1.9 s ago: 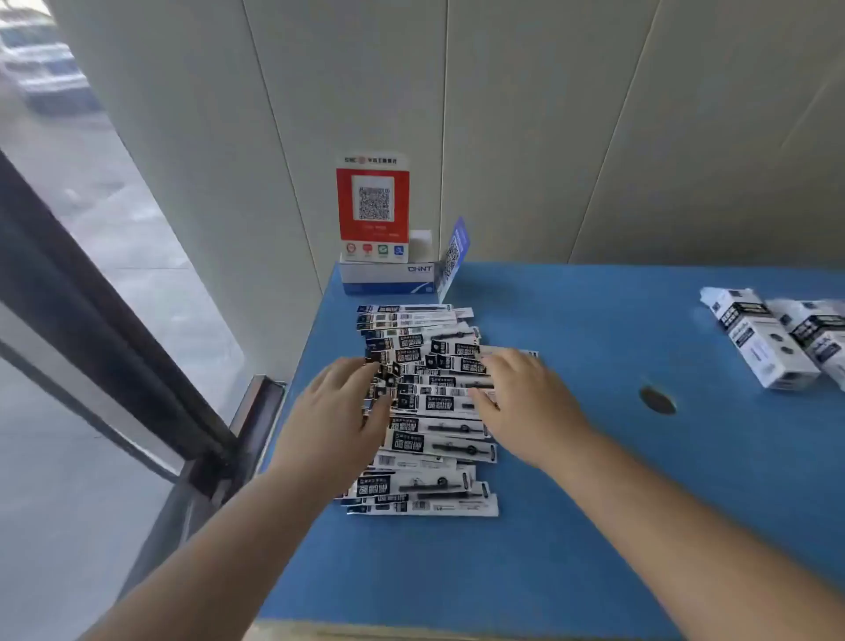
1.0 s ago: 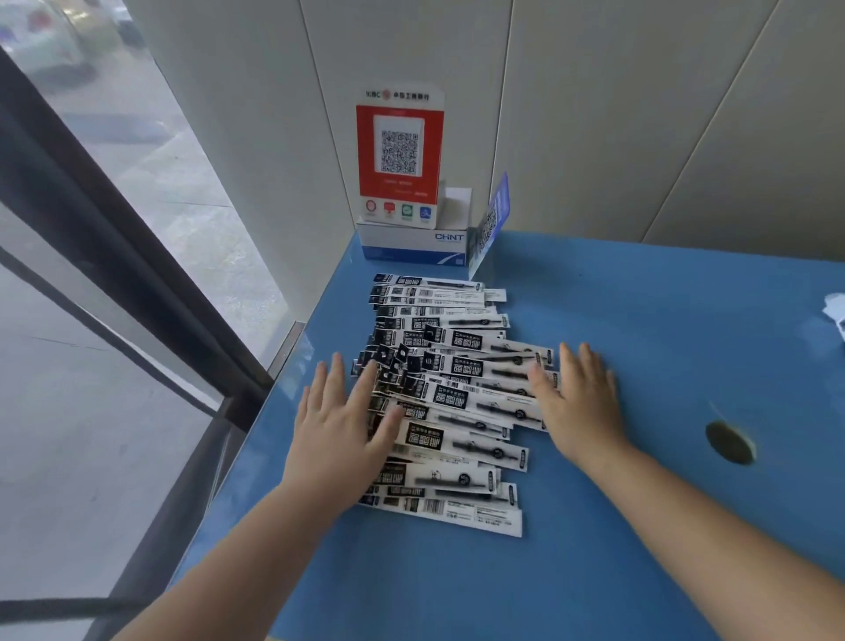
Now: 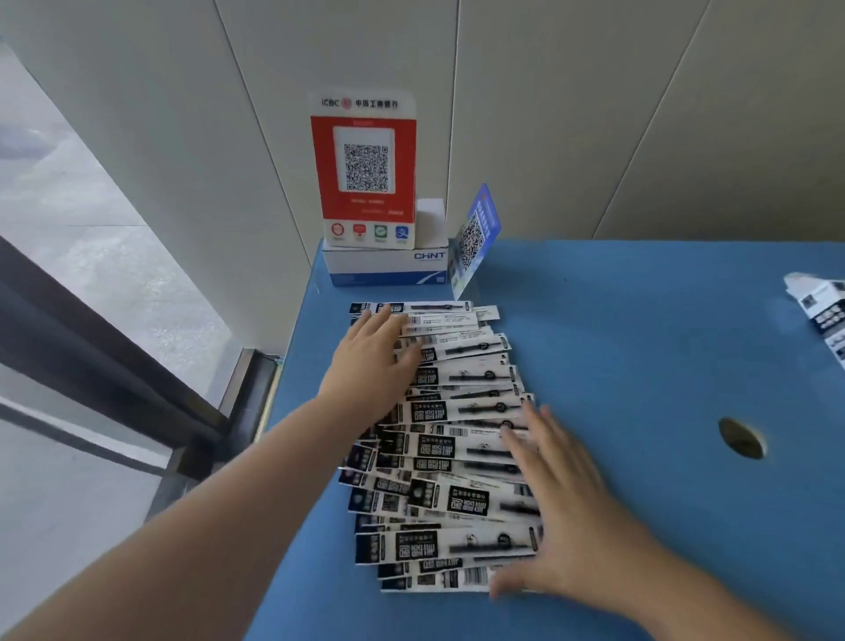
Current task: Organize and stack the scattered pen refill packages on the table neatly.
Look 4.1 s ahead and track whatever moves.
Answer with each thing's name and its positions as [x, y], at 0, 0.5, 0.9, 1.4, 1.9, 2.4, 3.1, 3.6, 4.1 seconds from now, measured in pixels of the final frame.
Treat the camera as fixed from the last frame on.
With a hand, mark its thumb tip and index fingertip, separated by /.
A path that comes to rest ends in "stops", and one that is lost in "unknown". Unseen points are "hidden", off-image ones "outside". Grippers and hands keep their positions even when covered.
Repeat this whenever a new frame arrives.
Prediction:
large pile of pen refill packages: [442, 447] [431, 419] [434, 420] [452, 424] [449, 421] [442, 416] [443, 414] [442, 406] [438, 406]
left hand: [416, 340]/[403, 306] [438, 327]/[431, 304] [462, 344]/[460, 330] [384, 438]/[366, 382] [412, 450]/[367, 392] [375, 386]/[342, 349] [413, 369]/[384, 326] [446, 495]/[431, 423] [473, 477]/[440, 411]
right hand: [484, 593]/[511, 420] [438, 535]/[459, 398] [439, 502]/[435, 409] [505, 509]/[534, 409] [477, 498]/[512, 414] [514, 368]/[535, 336] [472, 386]/[490, 327] [472, 485]/[475, 405] [438, 349]/[435, 321]

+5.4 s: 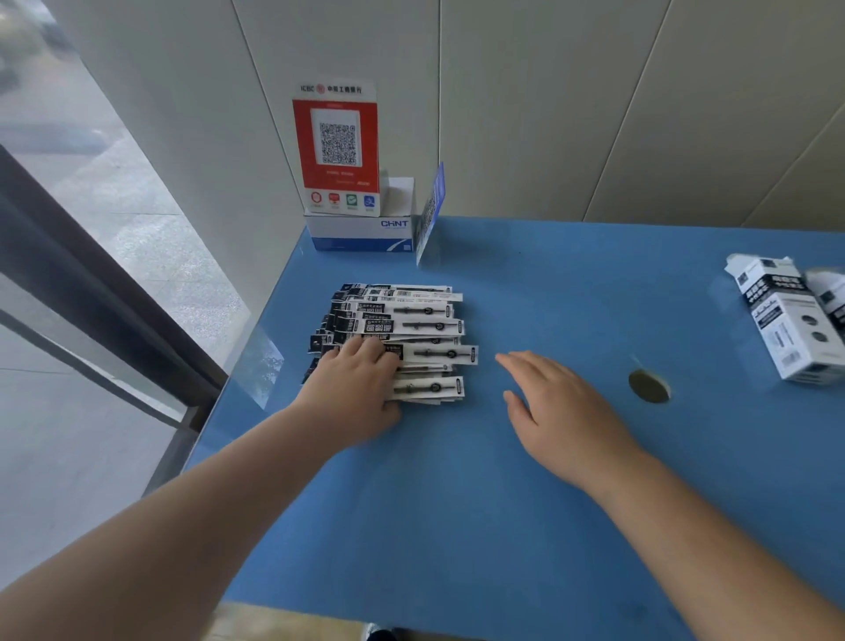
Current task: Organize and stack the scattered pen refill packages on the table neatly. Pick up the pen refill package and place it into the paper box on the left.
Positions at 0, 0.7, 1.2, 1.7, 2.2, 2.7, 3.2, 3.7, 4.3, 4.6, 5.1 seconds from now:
small bundle of pen refill packages: [389, 383] [374, 383] [360, 371] [312, 373] [284, 389] [286, 388] [343, 384] [584, 422] [735, 419] [802, 417] [832, 434]
pair of pen refill packages: hidden hidden hidden hidden [396, 354] [399, 344] [492, 352] [844, 433] outside outside outside
left hand: [389, 405]/[388, 371] [372, 394]/[387, 360] [362, 382]/[374, 364] [295, 383]/[293, 372] [269, 398]/[269, 387] [270, 397]/[266, 387] [326, 396]/[317, 385] [575, 440]/[583, 425] [749, 425]/[752, 417] [818, 432]/[821, 415] outside
right hand: [510, 391]/[502, 353] [511, 406]/[503, 364] [499, 405]/[498, 366] [382, 390]/[402, 361] [419, 373]/[412, 375] [413, 353]/[412, 367] [485, 358]/[476, 355] [828, 432]/[814, 433] outside outside outside

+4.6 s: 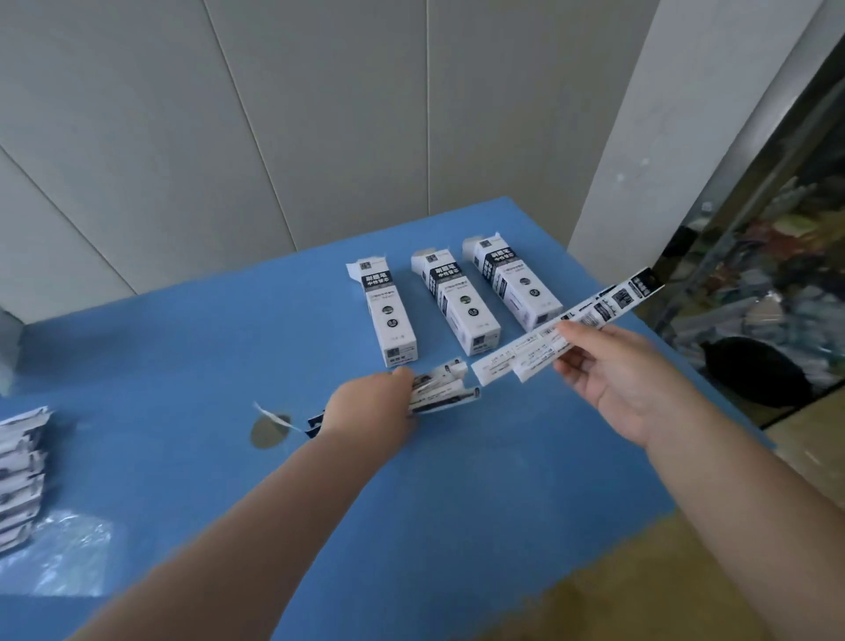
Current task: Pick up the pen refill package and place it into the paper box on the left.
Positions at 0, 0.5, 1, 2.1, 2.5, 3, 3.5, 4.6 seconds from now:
small bundle of pen refill packages: [400, 398] [429, 398] stops
white and black paper box: [387, 312] [387, 312] [387, 312] [349, 338] [374, 413] [345, 435] [334, 436] [349, 425]
pair of pen refill packages: [568, 328] [566, 278] [529, 264] [536, 237] [456, 273] [355, 386] hidden hidden
pair of pen refill packages: hidden hidden hidden hidden hidden hidden [430, 436] [461, 323]
left hand: [404, 409]/[399, 394] [470, 419]/[433, 377] [396, 334]/[371, 324] [380, 384]/[324, 341] [392, 452]/[331, 401] [380, 466]/[309, 413] [366, 462]/[307, 424] [377, 458]/[321, 413]
right hand: [556, 325]/[557, 329] [551, 278]/[553, 277] [517, 265]/[508, 268] [517, 244]/[513, 246] [429, 299]/[431, 304] [380, 366]/[379, 342] [433, 446]/[432, 432] [451, 316]/[448, 320]

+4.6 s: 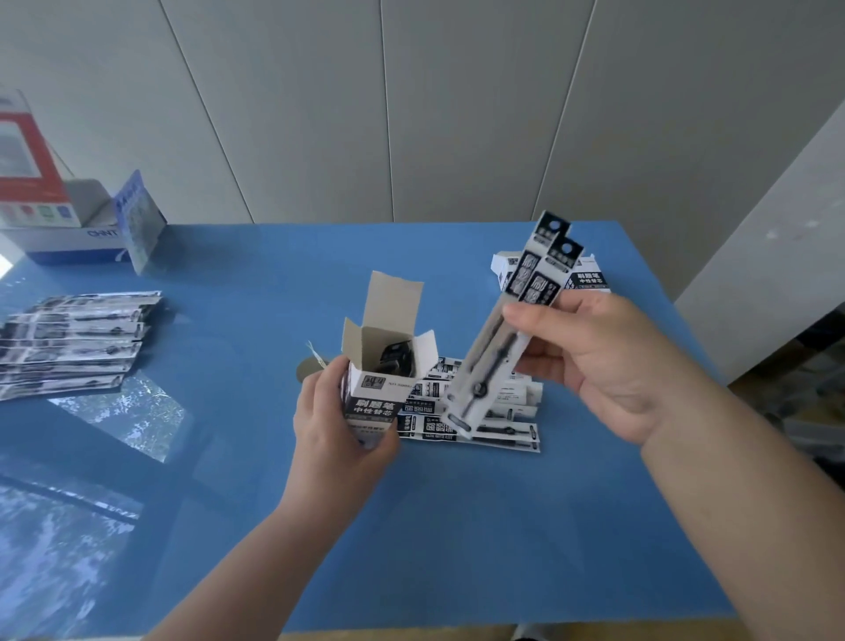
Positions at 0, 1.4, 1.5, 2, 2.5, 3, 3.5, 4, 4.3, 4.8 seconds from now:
white and black paper box: [378, 387] [360, 382] [365, 384] [373, 389] [380, 392] [381, 392] [384, 390] [387, 390] [384, 390] [378, 388]
few pen refill packages: hidden [449, 414] [451, 413] [474, 367] [483, 367] [500, 375] [534, 260] [481, 284] [476, 288] [460, 279]
right hand: [505, 314]/[500, 317] [465, 427]/[464, 429] [469, 429]/[466, 433] [465, 367]/[469, 375] [471, 363]/[495, 386] [484, 366]/[490, 383] [496, 269]/[491, 282] [443, 307]/[450, 331] [440, 310]/[455, 333] [433, 300]/[474, 337]

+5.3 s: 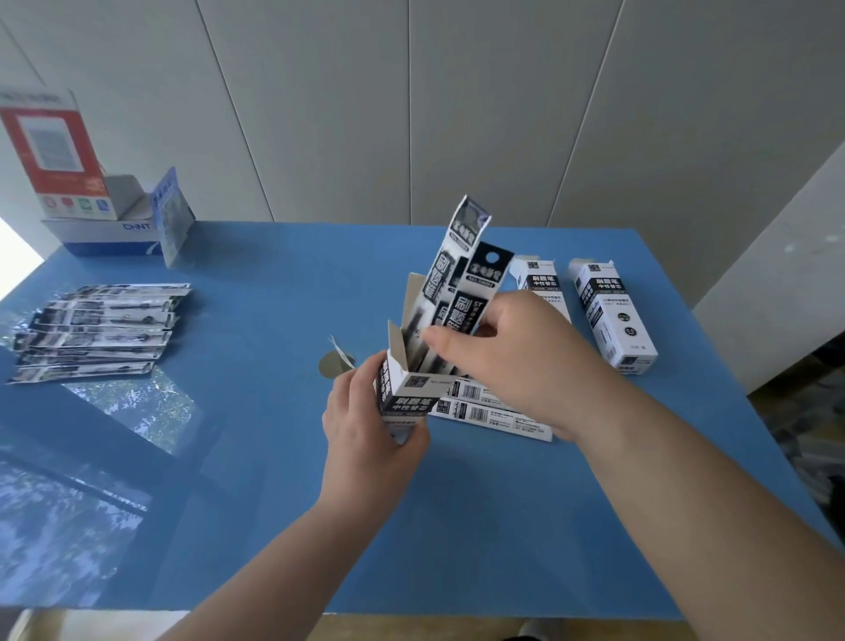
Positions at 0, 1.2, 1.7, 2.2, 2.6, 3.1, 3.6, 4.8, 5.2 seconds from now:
small bundle of pen refill packages: [486, 407] [486, 407] [488, 385] [497, 387] stops
white and black paper box: [412, 383] [418, 381] [406, 366] [386, 357] [399, 353] [411, 360] [426, 366] [409, 359] [411, 360]
pair of pen refill packages: hidden hidden [477, 406] [491, 374] [514, 336] [502, 256] [493, 252] hidden hidden
left hand: [420, 422]/[389, 359] [422, 419]/[396, 365] [425, 395]/[392, 344] [397, 381]/[381, 353] [404, 380]/[397, 350] [427, 391]/[408, 338] [436, 397]/[418, 346] [416, 388]/[402, 340] [421, 387]/[404, 342]
right hand: [427, 328]/[439, 345] [484, 312]/[480, 324] [483, 425]/[491, 405] [501, 385]/[522, 405] [502, 345]/[499, 361] [477, 271]/[472, 291] [461, 277]/[468, 299] [480, 411]/[490, 423] [492, 416]/[488, 416]

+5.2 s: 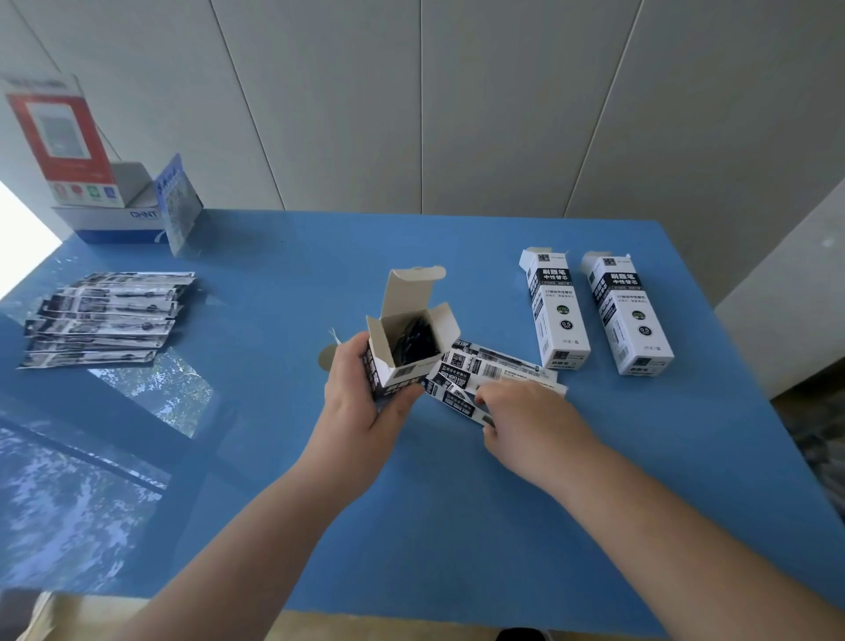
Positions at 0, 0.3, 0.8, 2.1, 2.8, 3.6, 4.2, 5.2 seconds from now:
small bundle of pen refill packages: [495, 370] [495, 370] [495, 370] [491, 375] [488, 371] [511, 381] hidden [486, 368]
pair of pen refill packages: [478, 410] [501, 385] [559, 280] hidden hidden hidden hidden hidden
pair of pen refill packages: hidden hidden hidden hidden [501, 370] [538, 258] [455, 269] hidden
right hand: [492, 417]/[488, 417] [499, 394]/[517, 406] [523, 293]/[508, 295] [498, 372]/[499, 355] [507, 378]/[524, 398] [507, 286]/[495, 290] [410, 317]/[424, 336] [497, 376]/[508, 382]

